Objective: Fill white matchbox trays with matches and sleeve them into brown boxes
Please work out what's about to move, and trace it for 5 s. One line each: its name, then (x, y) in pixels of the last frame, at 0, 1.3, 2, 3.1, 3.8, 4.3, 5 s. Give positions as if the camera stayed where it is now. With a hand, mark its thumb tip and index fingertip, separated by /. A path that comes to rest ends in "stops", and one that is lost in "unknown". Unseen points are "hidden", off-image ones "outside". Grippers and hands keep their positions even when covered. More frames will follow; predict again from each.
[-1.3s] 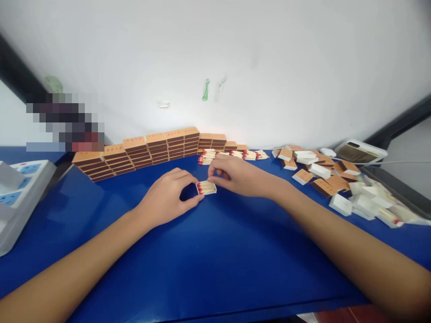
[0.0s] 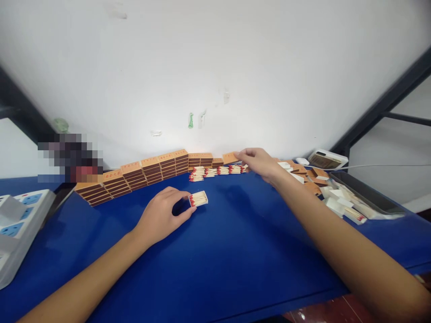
brown matchbox sleeve: (230, 158) (213, 191) (211, 196) (110, 160) (109, 175) (111, 173) (115, 170)
left hand: (194, 208)/(193, 199) (193, 202)/(191, 190) (199, 212)/(194, 199) (96, 165)/(90, 159) (111, 176)/(102, 169) unknown
right hand: (230, 154)/(239, 163) (215, 189)/(221, 197) (215, 188)/(203, 191) (216, 191)/(212, 188) (218, 187)/(222, 196) (218, 187)/(225, 198) (218, 187)/(226, 198)

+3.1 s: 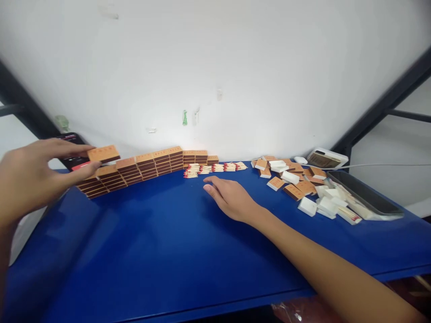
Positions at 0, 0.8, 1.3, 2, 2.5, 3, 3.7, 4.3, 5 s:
brown matchbox sleeve: (103, 154) (103, 169) (105, 167) (108, 164) stops
white matchbox tray: (277, 164) (277, 164) (277, 164) (277, 164) (277, 164) (277, 164) (278, 164) (197, 206) (197, 205)
left hand: (90, 159)/(86, 153) (106, 170)/(98, 163) unknown
right hand: (206, 186)/(204, 184) (208, 182)/(214, 192) (208, 183)/(216, 194) (209, 183)/(217, 194) (208, 182)/(218, 194) (219, 181)/(219, 184) (275, 163)/(276, 166) (200, 207)/(200, 207) (208, 171)/(209, 171)

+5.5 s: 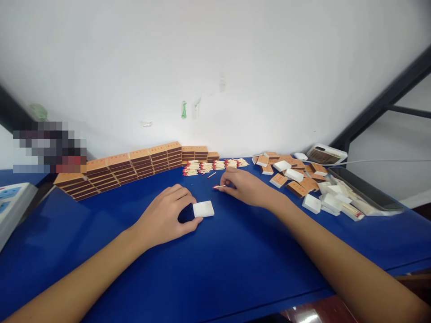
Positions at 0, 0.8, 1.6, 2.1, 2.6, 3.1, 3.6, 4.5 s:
red-tipped match: (220, 188) (222, 189) (223, 191) (224, 192) (225, 192) (223, 193) (215, 196) (208, 213)
right hand: (220, 187)/(224, 188) (228, 190)/(227, 193) (227, 189)/(225, 191) (229, 188)/(229, 191) (232, 186)/(232, 190) (226, 190)/(228, 193) (219, 194)/(221, 197) (226, 184)/(224, 186)

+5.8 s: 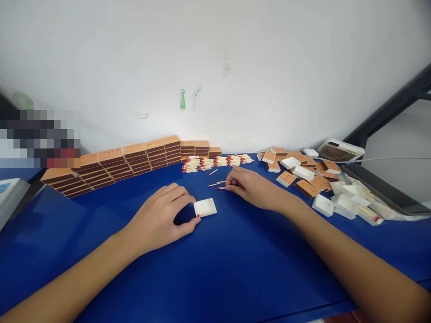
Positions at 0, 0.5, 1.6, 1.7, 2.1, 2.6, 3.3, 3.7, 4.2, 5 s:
red-tipped match: (222, 188) (205, 209) hidden hidden hidden hidden hidden hidden hidden hidden
red-tipped match: (213, 172) (213, 172) (213, 172) (213, 172) (213, 172) (213, 172) (213, 172) (211, 172) (209, 174) (220, 180)
right hand: (227, 185)/(229, 189) (209, 205)/(211, 206) (221, 182)/(221, 184) (221, 182)/(222, 183) (222, 182)/(223, 182) (217, 187)/(218, 190) (210, 191)/(210, 191) (212, 170)/(208, 168) (216, 172)/(215, 173) (230, 181)/(230, 184)

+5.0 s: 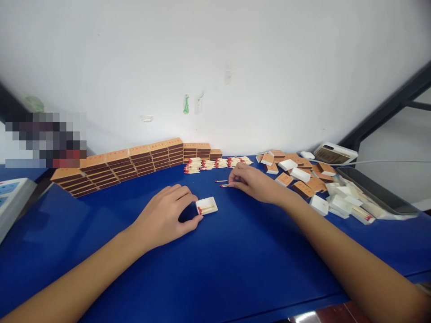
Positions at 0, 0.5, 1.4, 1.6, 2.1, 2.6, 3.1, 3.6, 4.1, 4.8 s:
red-tipped match: (226, 186) (226, 185) (208, 209) hidden hidden hidden hidden hidden hidden hidden
right hand: (230, 182)/(231, 185) (232, 182)/(233, 186) (214, 196)/(216, 198) (221, 184)/(222, 183) (222, 181)/(222, 181) (235, 169)/(237, 171) (235, 169)/(238, 171) (239, 171)/(243, 174) (235, 171)/(239, 174) (208, 204)/(210, 205)

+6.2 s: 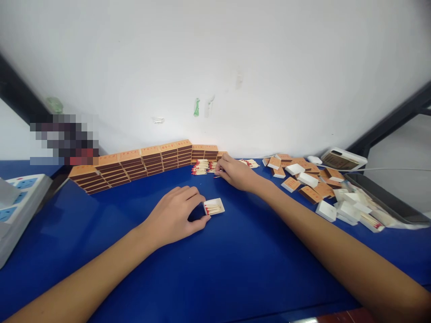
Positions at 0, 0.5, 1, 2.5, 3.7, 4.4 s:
white matchbox tray: (213, 207) (214, 207) (214, 207) (210, 201) stops
left hand: (208, 214)/(205, 205) (208, 214)/(205, 205) (207, 214)/(205, 205) (204, 208)/(200, 199) stops
right hand: (218, 172)/(218, 173) (217, 174)/(219, 176) (217, 172)/(217, 174) (219, 174)/(219, 176) (220, 174)/(220, 177) (214, 186)/(215, 189)

